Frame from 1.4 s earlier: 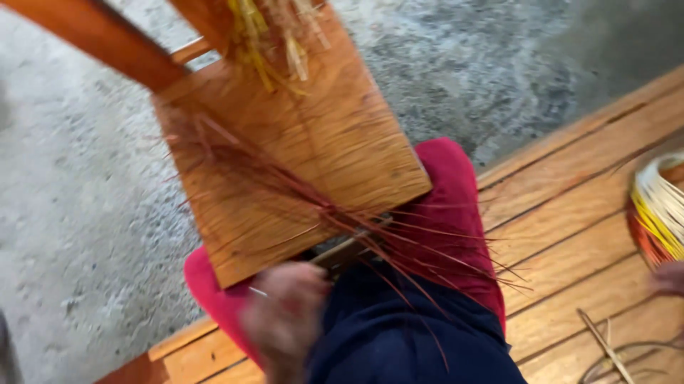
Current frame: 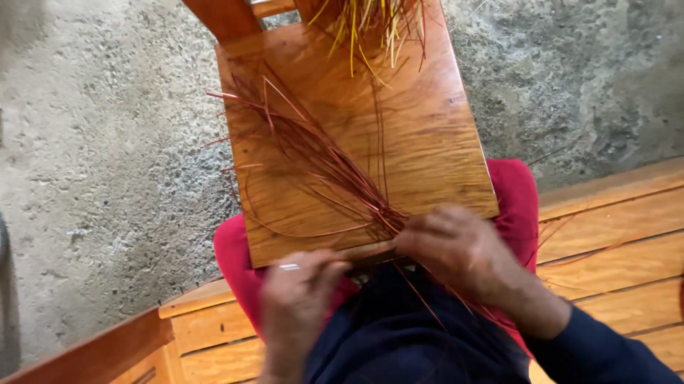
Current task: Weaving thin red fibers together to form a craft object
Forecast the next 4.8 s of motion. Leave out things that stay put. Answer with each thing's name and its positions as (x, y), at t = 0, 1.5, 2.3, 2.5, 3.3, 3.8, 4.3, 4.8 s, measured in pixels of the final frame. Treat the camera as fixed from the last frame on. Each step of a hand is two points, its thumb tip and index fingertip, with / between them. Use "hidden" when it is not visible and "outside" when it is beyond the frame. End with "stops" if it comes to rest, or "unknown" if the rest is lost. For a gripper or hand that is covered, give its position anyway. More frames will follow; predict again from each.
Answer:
bundle of thin red fibers: (391, 220) (373, 207) (372, 196) (380, 203) (388, 207) (391, 212) (384, 206) (393, 210)
left hand: (338, 266)/(339, 263) (373, 212)/(363, 209) (371, 217)/(367, 210) (374, 216)/(375, 211) (380, 214)/(380, 210) (380, 216)/(381, 213) (376, 215)/(375, 212) (379, 212)/(375, 211)
right hand: (409, 249)/(398, 240) (377, 208)/(377, 206) (370, 211)/(374, 209) (383, 228)/(384, 225) (392, 245)/(398, 243) (388, 224)/(395, 225) (378, 213)/(378, 214) (489, 180)/(449, 189)

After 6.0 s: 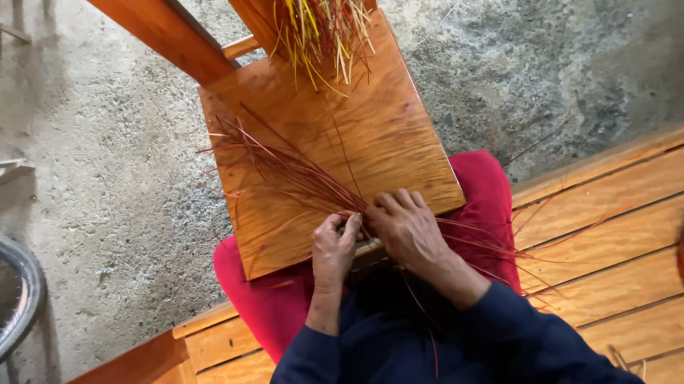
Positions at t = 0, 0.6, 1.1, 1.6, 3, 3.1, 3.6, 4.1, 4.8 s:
bundle of thin red fibers: (364, 212) (364, 219) (366, 218) (365, 218) (476, 248) (471, 249) (482, 249) (481, 254) (487, 254)
left hand: (359, 216)/(359, 218) (355, 213)/(355, 219) (358, 217)/(357, 220) (356, 215)/(357, 219) (479, 243)/(475, 247) (474, 244)/(472, 247) (476, 243)/(473, 249) (471, 243)/(469, 248) (478, 260)/(479, 253)
right hand: (370, 219)/(370, 218) (370, 242)/(366, 238) (370, 224)/(376, 221) (372, 221)/(374, 220) (497, 304)/(488, 291) (500, 308)/(497, 289) (493, 295)/(512, 268) (480, 319)/(481, 302) (509, 313)/(502, 310)

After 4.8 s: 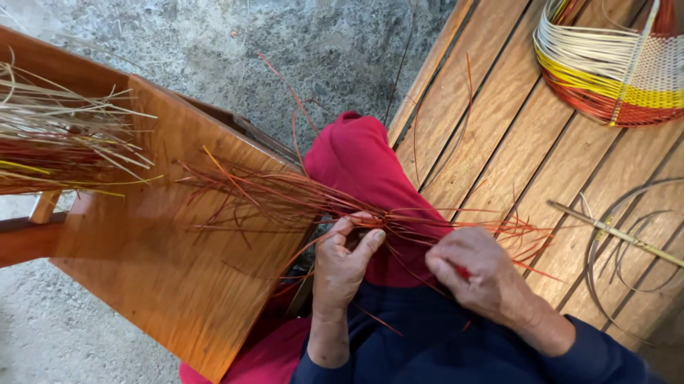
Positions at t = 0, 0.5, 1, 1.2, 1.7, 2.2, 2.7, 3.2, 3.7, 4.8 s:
left hand: (379, 230)/(377, 222) (384, 227)/(377, 217) (380, 227)/(376, 223) (377, 223)/(376, 225) (378, 223)/(373, 218) (368, 219)/(374, 223) (356, 216)/(372, 231) (372, 225)/(367, 222) (369, 225)/(363, 218) (363, 217)/(363, 219)
right hand: (431, 261)/(428, 258) (379, 216)/(372, 209) (381, 203)/(374, 199) (373, 210)/(367, 210) (351, 201)/(346, 202) (389, 237)/(391, 231) (389, 244)/(385, 233) (392, 251)/(388, 246) (382, 213)/(375, 208) (380, 219)/(377, 212)

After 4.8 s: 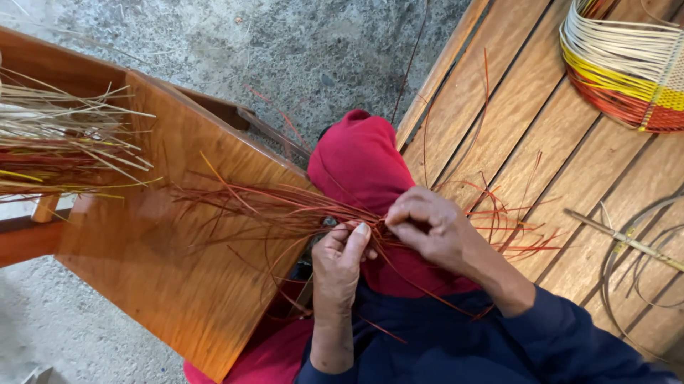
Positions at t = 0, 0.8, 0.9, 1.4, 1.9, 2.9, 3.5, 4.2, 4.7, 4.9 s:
left hand: (369, 225)/(369, 226) (366, 223)/(374, 230) (365, 222)/(373, 230) (368, 225)/(369, 226) (366, 223)/(370, 224) (349, 221)/(373, 232) (367, 230)/(371, 231) (363, 224)/(369, 234) (364, 237)/(370, 236) (362, 236)/(363, 227)
right hand: (387, 229)/(383, 222) (385, 215)/(385, 218) (385, 215)/(385, 217) (393, 227)/(388, 225) (388, 264)/(384, 257) (408, 213)/(405, 212) (409, 239)/(406, 242) (403, 288)/(401, 275) (407, 267)/(417, 193) (390, 282)/(411, 193)

